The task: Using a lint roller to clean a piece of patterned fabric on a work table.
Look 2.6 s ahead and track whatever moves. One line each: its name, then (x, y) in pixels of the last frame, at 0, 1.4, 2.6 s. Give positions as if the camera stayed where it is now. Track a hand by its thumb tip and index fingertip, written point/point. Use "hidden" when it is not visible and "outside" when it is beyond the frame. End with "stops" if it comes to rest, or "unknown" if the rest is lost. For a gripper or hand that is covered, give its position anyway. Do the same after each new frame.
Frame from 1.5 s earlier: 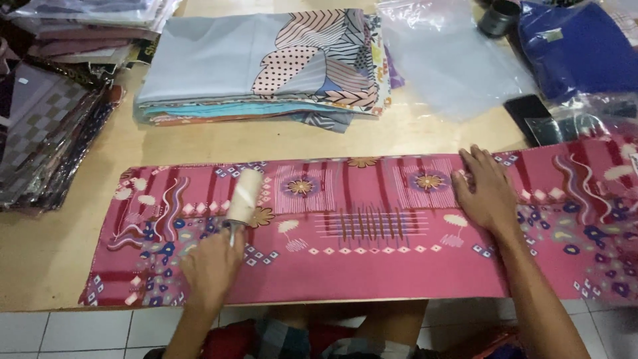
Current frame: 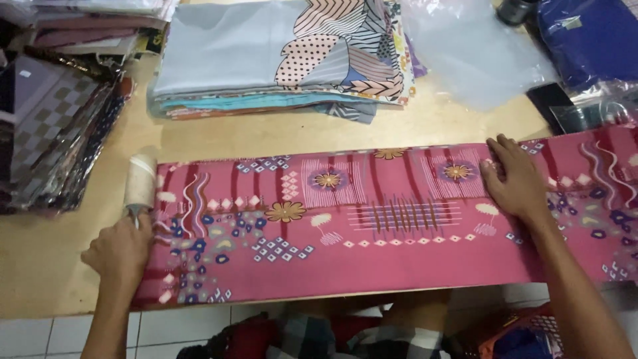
lint roller with cream roll and gray handle: (140, 189) (242, 211) (108, 194)
left hand: (141, 211)/(131, 232) (244, 237)/(228, 261) (115, 217)/(98, 238)

